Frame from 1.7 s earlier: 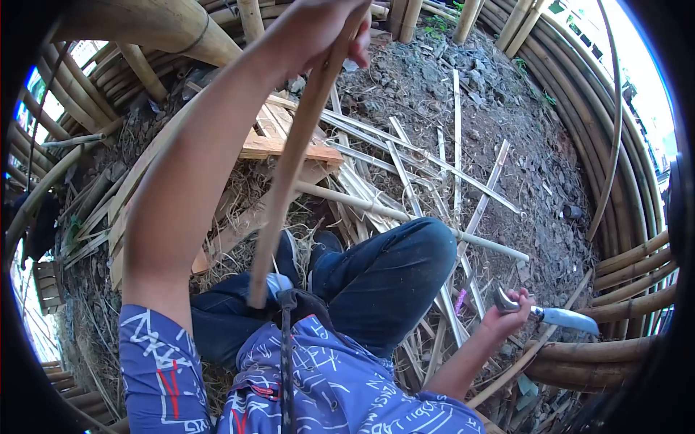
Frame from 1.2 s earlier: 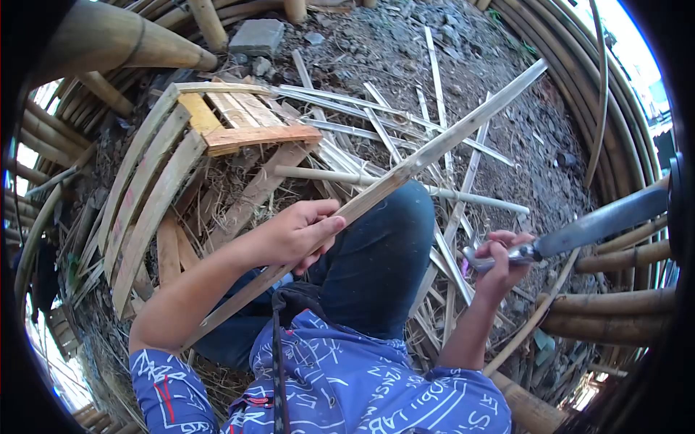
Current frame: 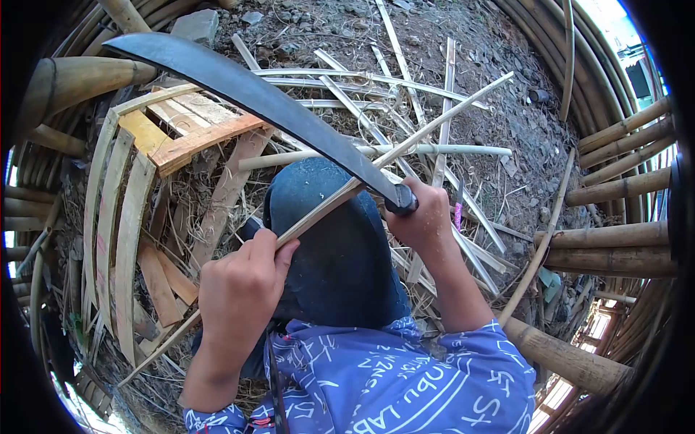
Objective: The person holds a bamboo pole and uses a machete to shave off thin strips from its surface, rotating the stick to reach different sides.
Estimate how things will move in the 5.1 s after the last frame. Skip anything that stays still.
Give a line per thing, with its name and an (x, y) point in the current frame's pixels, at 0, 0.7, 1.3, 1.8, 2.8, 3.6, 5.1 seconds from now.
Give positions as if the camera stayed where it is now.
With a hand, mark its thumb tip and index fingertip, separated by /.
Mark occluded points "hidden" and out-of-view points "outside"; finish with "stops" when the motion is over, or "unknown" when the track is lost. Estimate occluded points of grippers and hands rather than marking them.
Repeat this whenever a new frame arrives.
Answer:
long split bamboo strip: (331, 204) (316, 210) (335, 208) (328, 219) (326, 218) (322, 212) (316, 218)
machete: (293, 119) (408, 114) (333, 112) (286, 134) (298, 128) (302, 121) (298, 117)
left hand: (293, 244)/(268, 252) (277, 268)/(250, 284) (294, 259)/(268, 275) (300, 266)/(275, 286) (297, 265)/(272, 284) (294, 259)/(271, 279) (293, 260)/(272, 276)
right hand: (391, 200)/(398, 192) (427, 165)/(433, 165) (392, 207)/(397, 204) (385, 186)/(389, 187) (385, 198)/(389, 197) (378, 193)/(384, 190) (368, 186)/(369, 185)

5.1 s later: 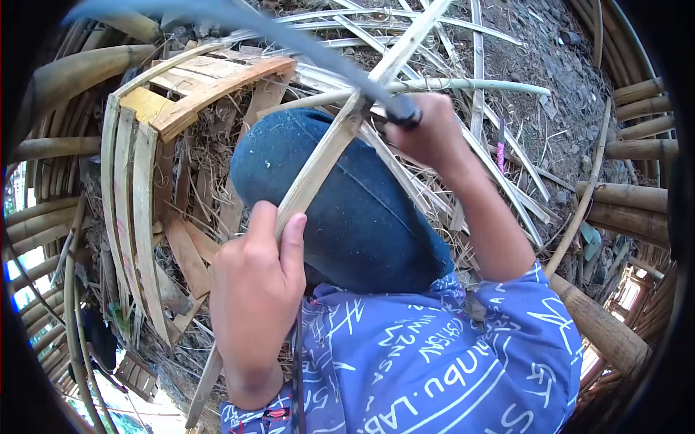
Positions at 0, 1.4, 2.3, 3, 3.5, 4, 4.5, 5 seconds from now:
long split bamboo strip: (329, 152) (339, 150) (327, 156) (326, 154) (307, 142) (302, 139) (301, 122) (305, 131)
machete: (302, 47) (290, 63) (270, 82) (284, 61) (271, 42) (310, 63) (334, 22) (319, 32)
left hand: (303, 208)/(279, 230) (304, 208)/(284, 231) (279, 205)/(279, 248) (281, 207)/(279, 245) (262, 191)/(268, 236) (263, 180)/(265, 224) (263, 168)/(263, 212) (261, 176)/(266, 221)
right hand: (396, 116)/(398, 114) (404, 136)/(409, 141) (398, 139)/(407, 137) (406, 124)/(412, 124) (416, 166)/(420, 141) (426, 124)/(431, 122) (416, 112)/(423, 113) (415, 100)/(419, 97)

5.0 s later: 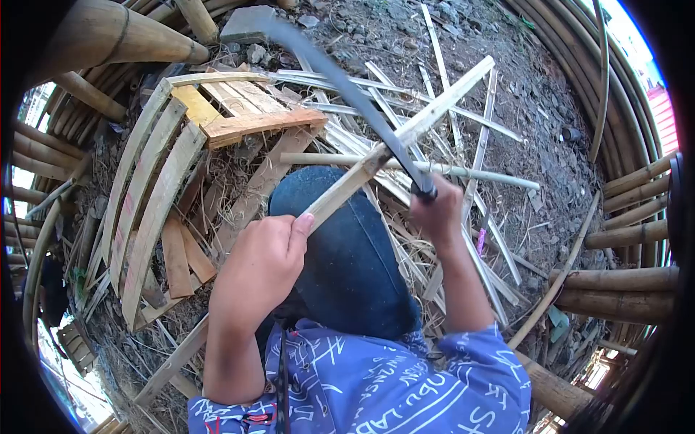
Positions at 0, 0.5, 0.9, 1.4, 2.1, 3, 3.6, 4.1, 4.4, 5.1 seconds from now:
long split bamboo strip: (345, 188) (340, 188) (335, 195) (324, 209) (322, 207) (330, 204) (327, 201) (326, 196) (324, 194) (314, 192)
machete: (364, 106) (427, 116) (477, 111) (413, 93) (406, 94) (388, 106) (418, 90) (410, 94) (396, 106) (384, 118)
left hand: (306, 210)/(293, 245) (303, 210)/(288, 245) (302, 219)/(290, 248) (298, 233)/(281, 247) (303, 240)/(276, 247) (303, 237)/(279, 243) (305, 231)/(279, 238) (304, 228)/(281, 236) (305, 224)/(282, 238) (295, 227)/(273, 244)
right hand: (422, 182)/(425, 181) (438, 174)/(440, 175) (443, 185)/(449, 187) (402, 209)/(412, 216) (414, 194)/(422, 201) (416, 211)/(419, 206) (423, 202)/(425, 195) (421, 204)/(425, 201) (413, 213)/(417, 208) (416, 211)/(422, 206)

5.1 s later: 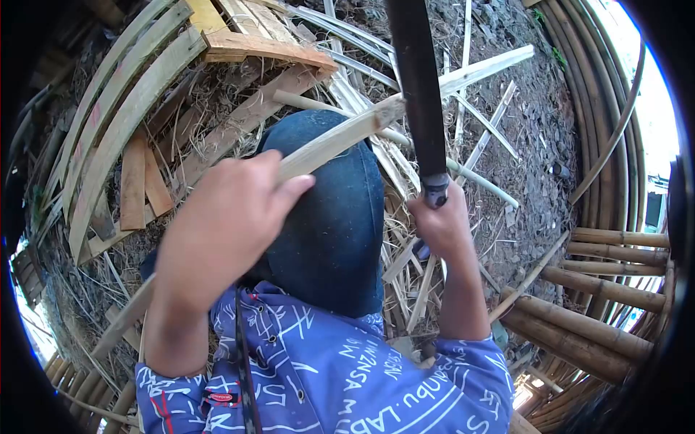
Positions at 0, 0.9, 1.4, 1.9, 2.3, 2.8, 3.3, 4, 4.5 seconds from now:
long split bamboo strip: (335, 141) (343, 140) (350, 137) (357, 142) (362, 143) (361, 139) (361, 136) (364, 142) (349, 134)
machete: (420, 87) (468, 88) (436, 101) (480, 92) (497, 85) (484, 84) (479, 92) (473, 104) (466, 114)
left hand: (300, 179)/(262, 193) (303, 168)/(259, 183) (305, 172)/(270, 182) (308, 176)/(277, 184) (308, 178)/(278, 183) (304, 173)/(269, 180) (304, 171)/(268, 181) (299, 172)/(265, 180) (279, 171)/(250, 173)
right hand: (421, 194)/(429, 191) (437, 190)/(442, 184) (423, 201)/(425, 195) (445, 185)/(447, 179) (466, 172)/(468, 164) (448, 170)/(450, 165) (439, 179)/(441, 173) (461, 186)/(463, 180) (452, 189)/(454, 167)

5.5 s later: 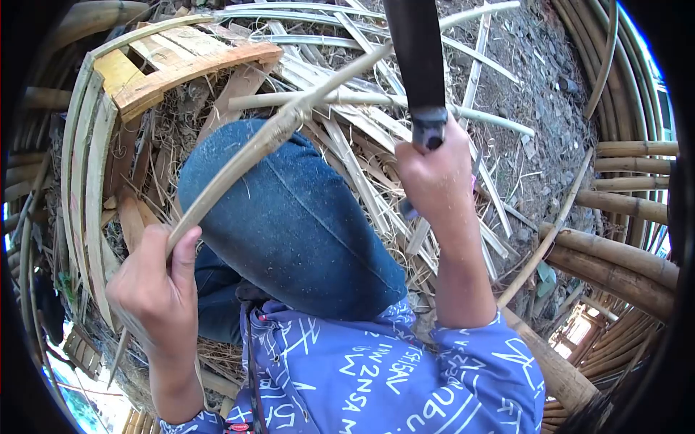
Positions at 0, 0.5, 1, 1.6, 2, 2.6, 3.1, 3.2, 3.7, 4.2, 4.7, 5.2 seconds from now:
long split bamboo strip: (258, 146) (223, 152) (210, 189) (217, 196) (218, 197) (218, 198) (234, 164) (236, 172) (236, 168) (238, 172) (234, 177) (231, 167)
machete: (418, 52) (320, 40) (371, 50) (354, 54) (399, 56) (217, 100) (322, 60) (311, 62) (352, 52) (352, 54) (245, 88) (350, 44)
left hand: (191, 224)/(171, 234) (173, 248)/(164, 256) (169, 263)/(160, 269) (166, 263)/(156, 269) (172, 264)/(157, 272) (179, 264)/(160, 272) (191, 247)/(173, 257) (189, 244)/(169, 254) (190, 245)/(167, 252) (191, 243)/(167, 248) stops
right hand: (415, 138)/(413, 111) (398, 155)/(399, 117) (415, 161)/(418, 130) (398, 162)/(395, 124) (399, 152)/(397, 126) (365, 186)/(357, 155) (373, 166)/(366, 133) (389, 163)/(378, 125) (387, 157)/(375, 123) (385, 155)/(374, 126) (363, 167)/(351, 132) (371, 143)/(366, 117)

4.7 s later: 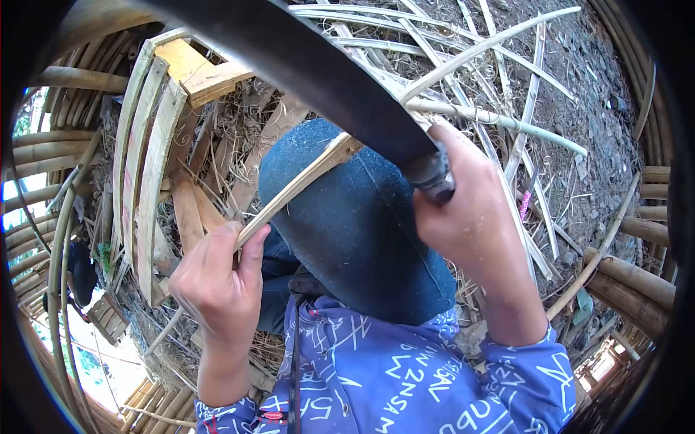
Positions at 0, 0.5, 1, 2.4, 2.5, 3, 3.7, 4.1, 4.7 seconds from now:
long split bamboo strip: (315, 170) (314, 160) (300, 173) (295, 169) (296, 170) (294, 173) (297, 157) (295, 162) (309, 162)
machete: (331, 87) (431, 55) (503, 59) (490, 65) (491, 65) (523, 59) (449, 63) (465, 61) (478, 58)
left hand: (264, 224)/(238, 227) (264, 223)/(238, 232) (252, 241)/(221, 251) (226, 247)/(217, 244) (228, 247)/(218, 243) (230, 248)/(222, 239) (236, 245)/(230, 231) (242, 240)/(232, 223) (252, 239)/(241, 220)
right hand: (440, 173)/(430, 139) (448, 151)/(443, 126) (492, 172)/(495, 138) (489, 172)/(492, 136) (489, 172)/(491, 135) (512, 156)/(511, 114) (458, 163)/(455, 120) (472, 152)/(470, 121) (480, 157)/(473, 120)

